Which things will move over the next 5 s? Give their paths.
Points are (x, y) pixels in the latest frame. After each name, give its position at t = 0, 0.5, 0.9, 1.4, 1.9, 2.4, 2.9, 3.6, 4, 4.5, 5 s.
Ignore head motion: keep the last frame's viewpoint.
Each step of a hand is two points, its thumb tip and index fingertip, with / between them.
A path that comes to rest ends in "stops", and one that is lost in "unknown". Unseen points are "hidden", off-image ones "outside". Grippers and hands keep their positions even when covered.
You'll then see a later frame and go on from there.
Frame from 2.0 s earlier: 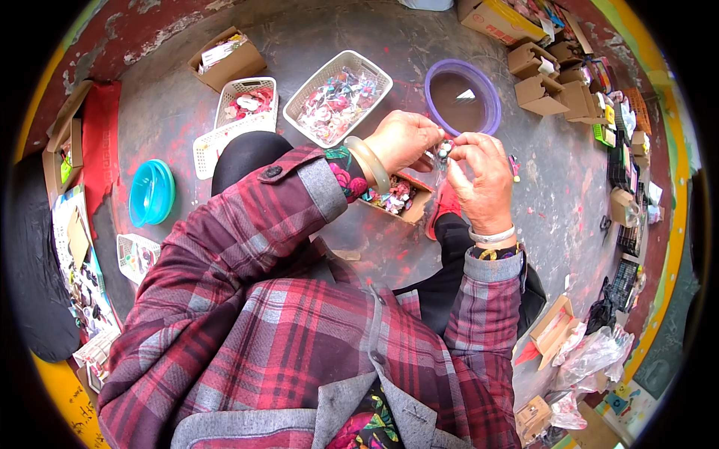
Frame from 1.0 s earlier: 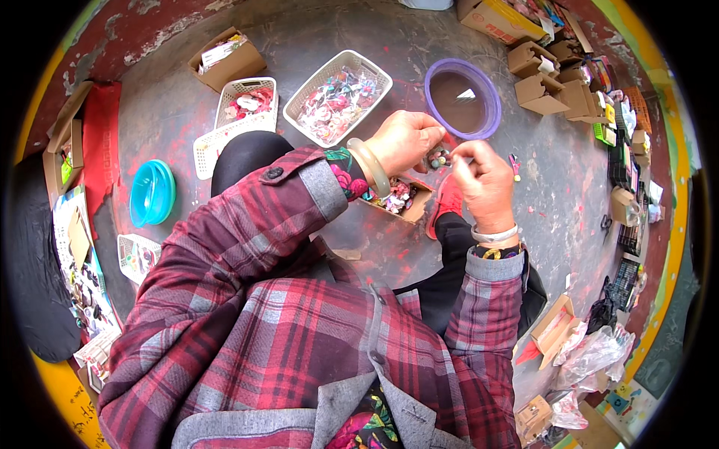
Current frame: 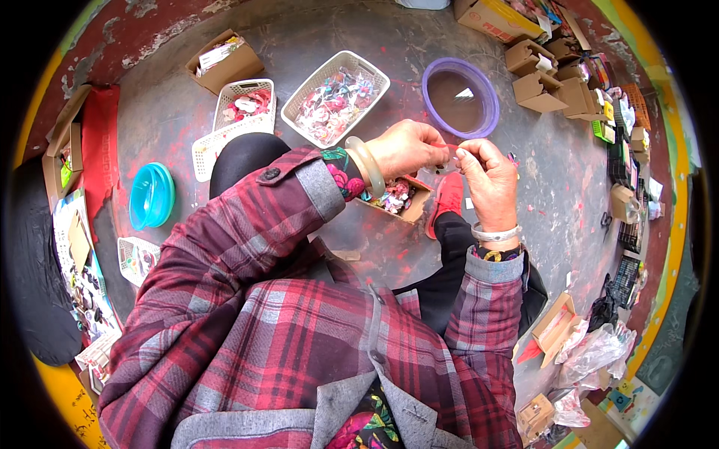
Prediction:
clear plastic bag with beaded hair clip: (448, 162) (462, 159) (453, 164) (462, 166) (466, 156) (451, 157) (449, 139) (470, 132) (469, 137) (462, 132) (454, 152)
red adhesive backing strip: hidden hidden hidden hidden hidden (468, 135) (461, 119) (496, 114) (498, 117) (478, 112) (473, 116)
left hand: (450, 156)/(444, 158) (462, 166)/(455, 164) (454, 154)/(454, 149) (461, 163)/(457, 139) (466, 168)/(466, 147) (455, 142)/(460, 143) (446, 127)/(451, 133) (460, 148)/(462, 135) (457, 134)/(461, 133) (450, 132)/(452, 130) (447, 130)/(454, 128)
right hand: (462, 152)/(461, 151) (479, 145)/(477, 145) (479, 146)/(475, 143) (484, 141)/(480, 140) (486, 142)/(483, 138) (484, 146)/(482, 139) (458, 145)/(459, 141) (483, 144)/(481, 138) (481, 145)/(478, 139) (475, 146)/(472, 143) (478, 144)/(470, 140)

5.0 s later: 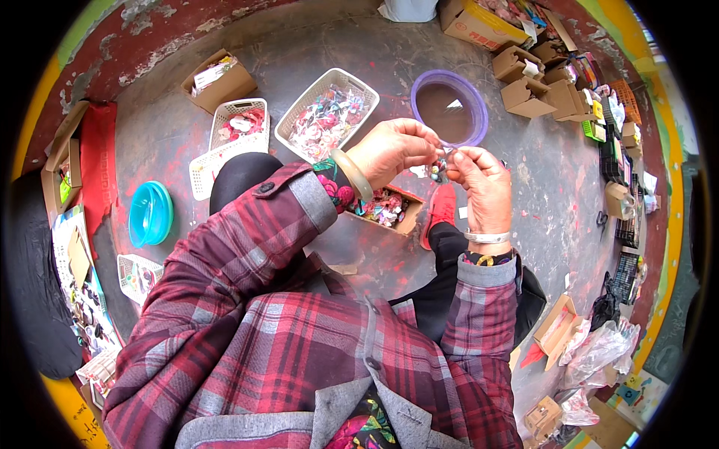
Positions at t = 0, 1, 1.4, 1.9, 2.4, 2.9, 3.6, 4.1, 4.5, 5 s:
clear plastic bag with beaded hair clip: (440, 164) (439, 163) (434, 176) (433, 184) (424, 175) (408, 155) (410, 157) (414, 156) (421, 159) (428, 165)
red adhesive backing strip: (457, 128) (449, 137) (441, 149) (455, 152) (467, 154) hidden hidden hidden hidden hidden
left hand: (433, 143)/(439, 141) (428, 135)/(438, 144) (439, 153)/(446, 158) (434, 166)/(437, 163) (433, 153)/(435, 158) (411, 127)/(417, 133) (413, 127)/(419, 133) (414, 126)/(420, 131) (418, 128)/(428, 133) (431, 139)/(439, 141)
right hand: (463, 155)/(456, 151) (470, 149)/(465, 151) (447, 158)/(448, 151) (445, 162)/(449, 161) (481, 153)/(480, 149) (472, 157)/(471, 157) (418, 202)/(421, 199) (433, 203)/(433, 197) (444, 153)/(447, 140) (457, 152)/(454, 144)

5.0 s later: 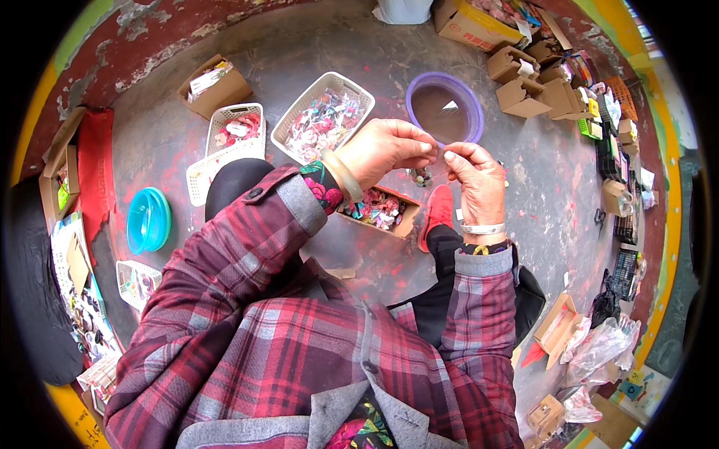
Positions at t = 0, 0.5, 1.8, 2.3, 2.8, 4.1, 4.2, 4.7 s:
clear plastic bag with beaded hair clip: (424, 168) (425, 169) (425, 168) (428, 177) (418, 131) (439, 135) (438, 135) (339, 47)
left hand: (426, 142)/(434, 144) (419, 140)/(430, 139) (434, 156)/(435, 148) (434, 149)/(433, 157) (394, 111)/(400, 115) (414, 123)/(424, 127) (413, 123)/(423, 126) (307, 42)/(315, 43)
right hand: (452, 155)/(450, 147) (457, 158)/(452, 148) (446, 157)/(445, 153) (454, 152)/(454, 155) (449, 149)/(437, 145) (469, 148)/(465, 145) (471, 146)/(466, 143) (491, 149)/(483, 149)

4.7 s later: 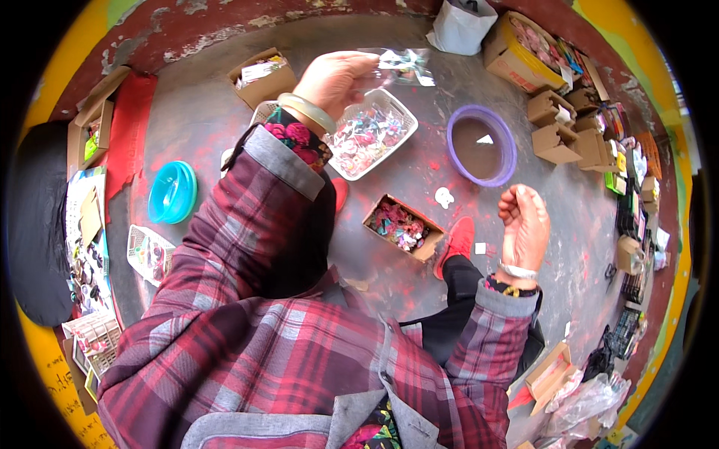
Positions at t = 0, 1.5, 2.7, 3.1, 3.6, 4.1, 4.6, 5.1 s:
left hand: (373, 56)/(379, 58) (280, 211)/(285, 216) (297, 215)/(302, 223) (294, 214)/(300, 220) (293, 216)/(298, 221) (293, 213)/(293, 221) (294, 219)/(303, 219) (291, 218)/(301, 221)

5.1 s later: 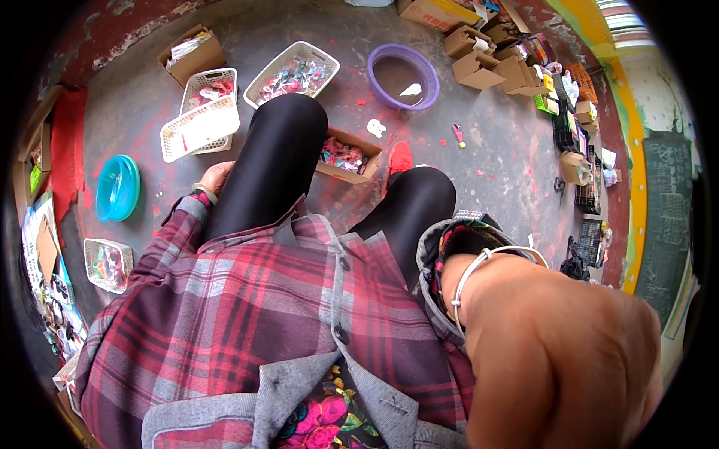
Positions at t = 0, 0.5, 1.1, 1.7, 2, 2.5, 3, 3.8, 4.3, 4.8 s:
empty clear plastic bag with red strip: hidden hidden hidden hidden hidden hidden (207, 137) (195, 132) (239, 58) (393, 115)
left hand: (236, 164)/(246, 166) (238, 168)/(246, 168) (238, 164)/(244, 168) (211, 134)/(211, 135) (213, 133)/(208, 129) (214, 138)/(202, 145) (210, 144)/(202, 147) (188, 124)/(186, 126) (225, 49)/(224, 52) (381, 88)/(383, 98)

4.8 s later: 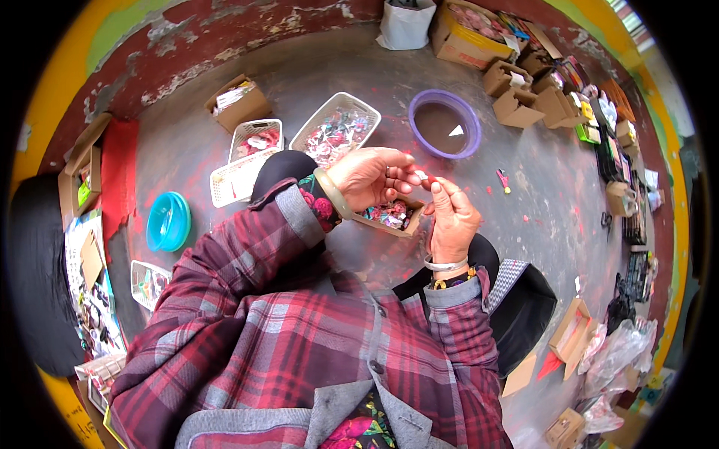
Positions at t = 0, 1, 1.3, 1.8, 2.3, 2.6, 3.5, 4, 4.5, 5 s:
empty clear plastic bag with red strip: (420, 180) (435, 171) (433, 195) (424, 199) (419, 193) (418, 190) (397, 157) (391, 147) (384, 146) (385, 148)
left hand: (406, 154)/(409, 163) (420, 183)/(434, 180) (416, 199)/(427, 203) (416, 197)/(425, 190) (421, 187)/(421, 190) (416, 189)/(417, 191) (389, 153)/(391, 148) (381, 139)/(382, 136) (375, 141)/(376, 137) (377, 145)/(377, 141)
right hand: (432, 188)/(434, 179) (472, 173)/(469, 165) (443, 195)/(439, 189) (438, 197)/(434, 192) (428, 191)/(425, 191) (423, 192)/(421, 191) (404, 152)/(408, 155) (403, 217)/(405, 215) (395, 212)/(401, 209) (384, 216)/(395, 205)

